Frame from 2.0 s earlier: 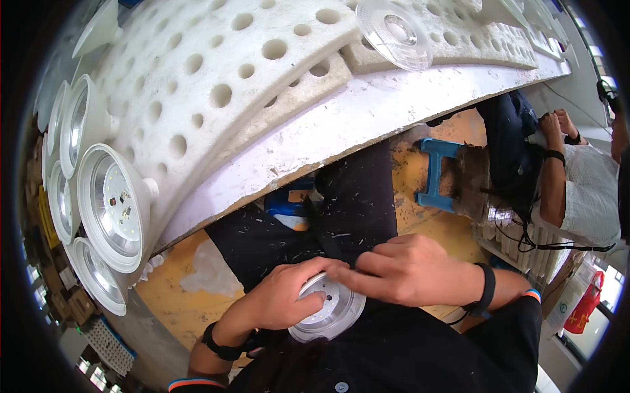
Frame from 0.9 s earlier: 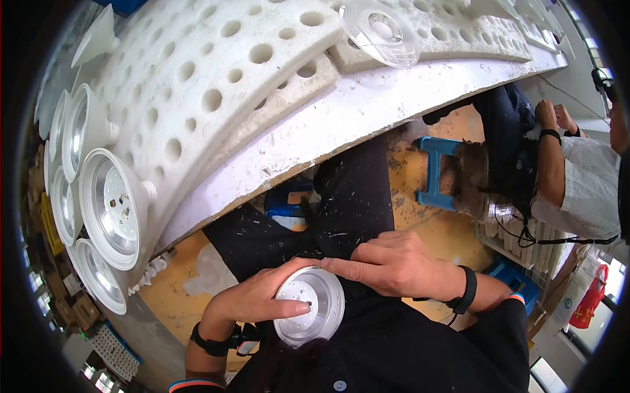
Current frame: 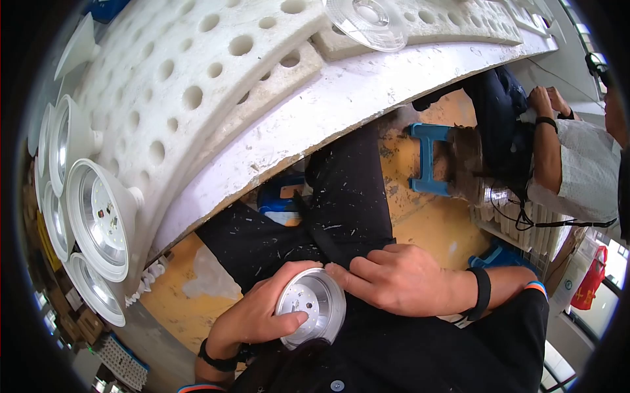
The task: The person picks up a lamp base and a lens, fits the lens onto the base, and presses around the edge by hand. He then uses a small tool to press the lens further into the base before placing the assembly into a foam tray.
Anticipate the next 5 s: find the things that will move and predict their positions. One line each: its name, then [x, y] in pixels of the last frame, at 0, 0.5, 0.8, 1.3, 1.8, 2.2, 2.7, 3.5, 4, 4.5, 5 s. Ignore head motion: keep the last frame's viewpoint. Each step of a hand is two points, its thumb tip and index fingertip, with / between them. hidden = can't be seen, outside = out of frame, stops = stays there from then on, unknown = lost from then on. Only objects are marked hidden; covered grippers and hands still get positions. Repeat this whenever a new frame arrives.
small thin metal tool: [337, 268] [348, 273] [310, 258] [312, 258] [314, 258] [316, 259] [316, 261] [301, 270] [302, 268] [304, 267] [317, 257]
left hand: [304, 320]/[314, 263] [295, 328]/[292, 259] [291, 317]/[294, 251] [298, 319]/[306, 254] [293, 321]/[304, 255] [298, 322]/[306, 256] [295, 324]/[307, 257] [288, 287]/[290, 274] [290, 285]/[291, 273] [289, 282]/[292, 266] [298, 274]/[296, 263]
right hand: [364, 289]/[333, 266] [382, 289]/[356, 275] [339, 276]/[315, 257] [339, 282]/[309, 261] [343, 277]/[316, 260] [350, 277]/[320, 258] [353, 271]/[319, 259] [340, 285]/[305, 266] [341, 283]/[299, 265] [344, 280]/[306, 261] [318, 277]/[311, 255]

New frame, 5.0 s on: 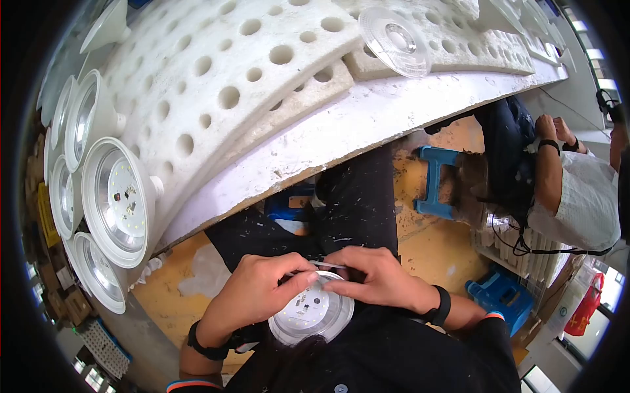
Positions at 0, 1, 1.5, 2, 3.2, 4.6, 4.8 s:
white round lamp base with clear lens: [312, 309] [316, 306] [319, 309] [319, 308] [319, 309] [319, 298] [321, 299]
small thin metal tool: [330, 264] [337, 268] hidden hidden [331, 266] [342, 258] [344, 255]
left hand: [311, 279]/[309, 269] [304, 285]/[311, 266] [306, 286]/[315, 268] [309, 285]/[317, 267] [313, 286]/[322, 259] [312, 263]/[319, 242] [314, 280]/[325, 246]
right hand: [329, 284]/[325, 263] [364, 288]/[342, 263] [358, 293]/[329, 269] [365, 291]/[329, 267] [366, 294]/[358, 281] [337, 276]/[330, 261] [350, 272]/[340, 246]

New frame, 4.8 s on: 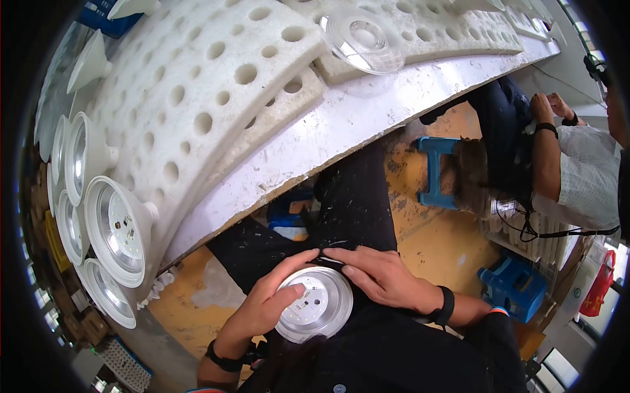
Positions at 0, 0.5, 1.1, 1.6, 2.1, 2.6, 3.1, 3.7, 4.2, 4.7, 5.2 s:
white round lamp base with clear lens: [313, 305] [315, 303] [315, 306] [317, 312] [322, 318] [323, 316] [318, 310] [318, 298] [317, 294] [319, 298] [318, 307]
small thin metal tool: [333, 260] [322, 262] [327, 268] [331, 274] hidden hidden hidden [338, 254] [326, 252] [328, 261] [330, 270]
left hand: [304, 287]/[315, 253] [299, 287]/[314, 261] [302, 287]/[318, 262] [304, 298]/[315, 271] [310, 305]/[324, 277] [311, 301]/[327, 274] [318, 306]/[318, 236] [302, 262]/[311, 250] [299, 276]/[318, 249] [305, 284]/[319, 256] [303, 297]/[320, 268]
right hand: [341, 277]/[328, 252] [350, 282]/[328, 259] [355, 289]/[329, 269] [365, 289]/[337, 270] [367, 298]/[339, 282] [356, 297]/[345, 287] [330, 295]/[321, 288] [332, 269]/[333, 263] [351, 273]/[334, 249] [347, 279]/[326, 256] [359, 286]/[335, 269]

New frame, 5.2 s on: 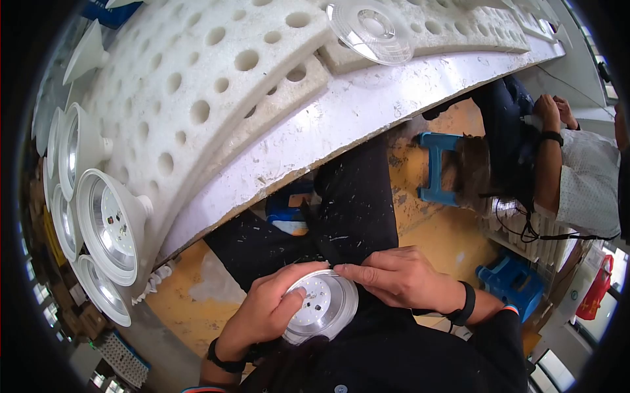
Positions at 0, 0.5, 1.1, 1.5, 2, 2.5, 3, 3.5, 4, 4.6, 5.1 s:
small thin metal tool: [332, 267] hidden hidden hidden [338, 269] [335, 263] [332, 257] [330, 258] [364, 228] [324, 262] [340, 269]
left hand: [303, 296]/[322, 265] [309, 291]/[320, 268] [304, 284]/[315, 264] [304, 284]/[314, 262] [307, 283]/[318, 262] [309, 284]/[319, 262] [313, 280]/[314, 262] [299, 262]/[316, 255] [304, 285]/[319, 258] stops
right hand: [362, 284]/[337, 267] [373, 290]/[348, 265] [354, 290]/[329, 269] [351, 289]/[342, 280] [363, 283]/[355, 275] [343, 286]/[337, 281] [330, 283]/[328, 261] [336, 270]/[327, 252] [388, 245]/[369, 228] [361, 275]/[328, 260] [359, 278]/[329, 259]

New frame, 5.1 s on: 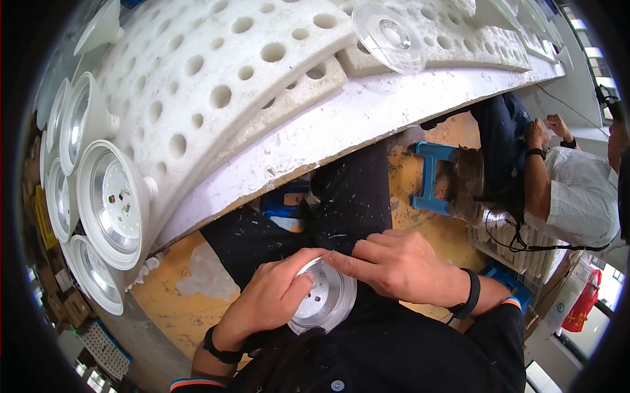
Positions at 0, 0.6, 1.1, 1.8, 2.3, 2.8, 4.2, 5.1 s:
small thin metal tool: [344, 264] [360, 273] [333, 262] [336, 259] [349, 272] [349, 275] [344, 229] [334, 258]
left hand: [307, 276]/[322, 252] [305, 285]/[321, 255] [307, 288]/[323, 257] [307, 284]/[321, 256] [297, 290]/[312, 258] [292, 305]/[309, 268] [303, 278]/[315, 258] [316, 269]/[322, 253]
right hand: [362, 273]/[335, 253] [389, 287]/[370, 267] [369, 277]/[340, 259] [372, 277]/[344, 256] [378, 290]/[362, 269] [382, 291]/[362, 269] [360, 246]/[343, 221] [369, 276]/[342, 255]

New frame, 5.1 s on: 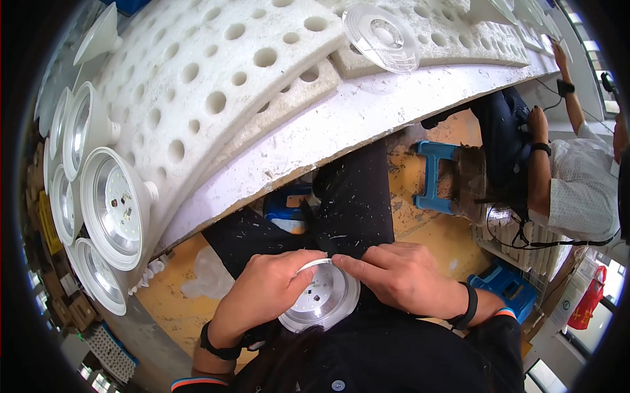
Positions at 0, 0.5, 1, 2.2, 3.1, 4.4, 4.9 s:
small thin metal tool: [331, 258] hidden hidden hidden [339, 245] [331, 266] hidden
left hand: [313, 270]/[320, 253] [315, 271]/[324, 256] [320, 271]/[328, 257] [325, 275]/[327, 248] [302, 255]/[321, 242] [302, 290]/[320, 260] [311, 288]/[324, 263]
right hand: [367, 276]/[338, 255] [366, 282]/[338, 259] [361, 285]/[341, 265] [333, 277]/[315, 269] [336, 259]/[330, 242] [364, 279]/[340, 262] [363, 289]/[341, 271]

